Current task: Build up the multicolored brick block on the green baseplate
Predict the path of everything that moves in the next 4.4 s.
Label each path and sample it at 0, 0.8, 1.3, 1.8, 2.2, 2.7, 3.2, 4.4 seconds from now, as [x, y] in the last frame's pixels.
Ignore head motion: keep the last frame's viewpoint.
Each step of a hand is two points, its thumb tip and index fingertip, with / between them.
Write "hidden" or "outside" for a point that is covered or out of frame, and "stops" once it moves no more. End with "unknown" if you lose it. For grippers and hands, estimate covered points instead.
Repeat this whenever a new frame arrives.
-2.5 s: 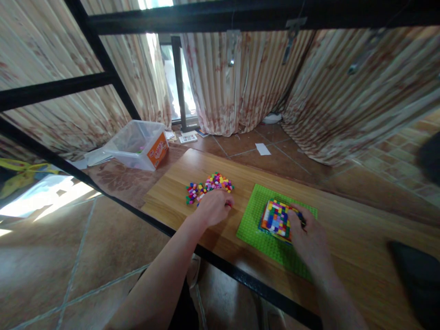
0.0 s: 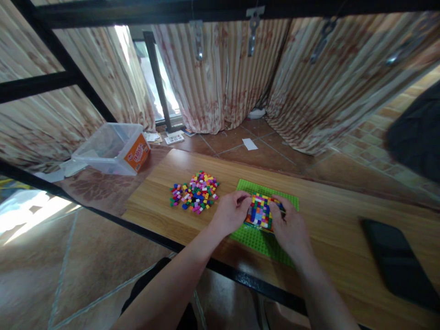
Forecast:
left hand: [250, 199]/[254, 202] [254, 199]/[255, 198] [235, 194]/[240, 195] [215, 198]/[219, 200] [231, 196]/[237, 199] [245, 208]/[251, 205] [248, 209]/[253, 210] [247, 205]/[253, 208]

